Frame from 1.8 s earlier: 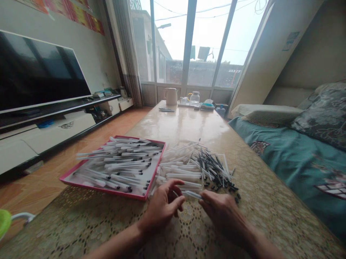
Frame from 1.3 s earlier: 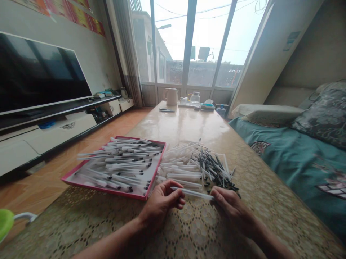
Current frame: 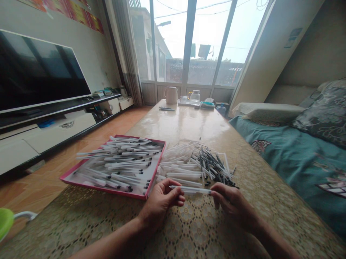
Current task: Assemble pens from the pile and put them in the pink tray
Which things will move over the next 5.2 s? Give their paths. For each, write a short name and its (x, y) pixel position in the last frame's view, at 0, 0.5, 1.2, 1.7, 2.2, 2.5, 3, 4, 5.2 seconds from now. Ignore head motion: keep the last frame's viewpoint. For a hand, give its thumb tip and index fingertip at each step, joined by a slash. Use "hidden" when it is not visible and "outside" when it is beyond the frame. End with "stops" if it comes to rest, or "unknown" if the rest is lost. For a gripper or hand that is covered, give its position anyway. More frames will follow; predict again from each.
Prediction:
white pen: (191, 189) (191, 189) (191, 189) (190, 189) (190, 188) (191, 187) (186, 179) hidden hidden
left hand: (183, 187)/(180, 188) (184, 187)/(180, 188) (184, 187)/(180, 188) (183, 187)/(179, 187) (182, 186)/(178, 186) (182, 186)/(179, 185) (179, 182)/(175, 177) unknown
right hand: (211, 192)/(212, 200) (211, 192)/(210, 197) (211, 192)/(211, 199) (213, 190)/(214, 199) (217, 186)/(214, 186) (213, 190)/(212, 194) unknown

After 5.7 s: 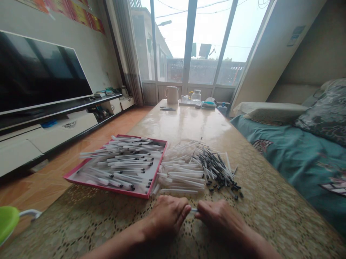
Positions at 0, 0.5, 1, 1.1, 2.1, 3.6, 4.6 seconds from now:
white pen: (194, 210) (203, 191) (199, 190) (196, 193) (190, 191) (191, 191) (189, 188)
left hand: (190, 207)/(183, 217) (182, 190)/(177, 206) (184, 192)/(181, 179) (192, 201)/(188, 189) (185, 190)/(181, 191) (185, 190)/(182, 190) (184, 188)/(180, 187)
right hand: (196, 213)/(203, 218) (209, 195)/(212, 202) (205, 197)/(204, 202) (203, 198)/(203, 204) (211, 195)/(212, 201) (212, 194)/(213, 203) (218, 186)/(216, 185)

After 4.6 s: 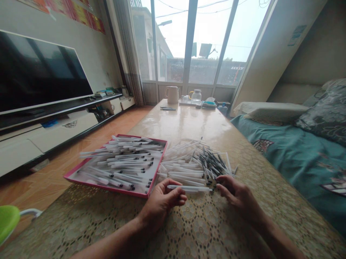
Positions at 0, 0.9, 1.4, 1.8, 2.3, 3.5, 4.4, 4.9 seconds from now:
white pen: hidden hidden hidden hidden hidden (194, 213) (200, 196) (199, 192)
left hand: (184, 188)/(180, 187) (182, 186)/(176, 174) (185, 226)/(191, 218) (132, 148)/(136, 145) (129, 147)/(131, 148) (191, 218)/(185, 218) (176, 183)/(172, 166) (182, 203)/(191, 193)
right hand: (218, 186)/(216, 185) (237, 171)/(237, 171) (236, 174)/(233, 174) (234, 174)/(233, 174) (233, 175)/(231, 174) (201, 216)/(207, 223) (204, 203)/(208, 209) (206, 196)/(208, 200)

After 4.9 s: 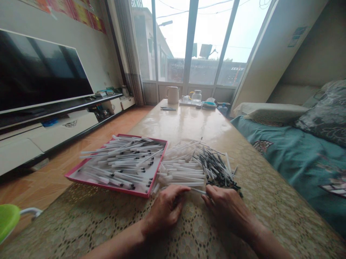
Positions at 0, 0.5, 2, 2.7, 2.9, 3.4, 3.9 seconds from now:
white pen: (199, 191) (194, 194) (189, 187) stops
left hand: (182, 202)/(191, 192) (190, 202)/(189, 190) (184, 187)/(180, 186) (184, 186)/(180, 185) (184, 186)/(180, 185) (184, 186)/(180, 186) (181, 184)/(178, 184)
right hand: (206, 196)/(208, 200) (203, 203)/(205, 209) (210, 191)/(209, 193) (210, 189)/(208, 191) (211, 187)/(209, 194) (210, 189)/(206, 190) (210, 188)/(210, 189)

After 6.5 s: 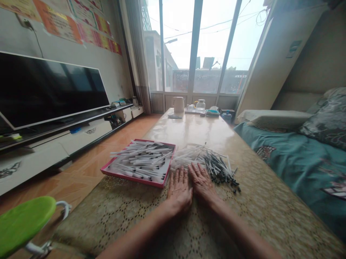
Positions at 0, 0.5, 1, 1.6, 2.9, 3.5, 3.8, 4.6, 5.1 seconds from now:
white pen: hidden hidden hidden (196, 164) (192, 180) (194, 180) (194, 180) (193, 181) (196, 183)
left hand: (190, 188)/(186, 172) (192, 185)/(190, 168) (161, 161)/(163, 158) (188, 170)/(189, 174) (191, 170)/(187, 177) (189, 170)/(189, 179) (190, 170)/(188, 179) (189, 171)/(189, 181) (194, 178)/(192, 183)
right hand: (197, 180)/(188, 167) (197, 176)/(190, 167) (198, 179)/(193, 176) (208, 168)/(203, 162) (198, 183)/(200, 190) (199, 184)/(202, 190) (199, 184)/(201, 191) (199, 184)/(201, 190) (202, 187)/(204, 192)

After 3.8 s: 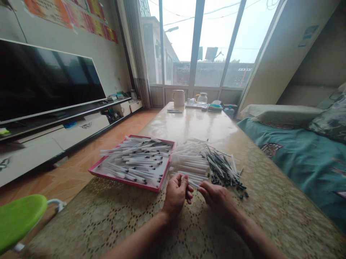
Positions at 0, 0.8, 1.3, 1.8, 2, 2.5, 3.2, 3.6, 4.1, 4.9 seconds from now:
white pen: (195, 184) (193, 186) (197, 187) (201, 191) (201, 190) (204, 177) (195, 179) stops
left hand: (190, 174)/(188, 182) (189, 174)/(188, 185) (195, 182)/(193, 188) (198, 190)/(196, 195) (195, 184)/(191, 196) (184, 173)/(179, 163) (191, 177)/(187, 178) stops
right hand: (200, 188)/(202, 196) (200, 189)/(203, 195) (204, 192)/(206, 197) (204, 194)/(216, 206) (206, 193)/(214, 201) (210, 183)/(207, 186) (214, 177)/(217, 192) (212, 180)/(215, 192) (211, 181)/(212, 189) (209, 183)/(209, 186)

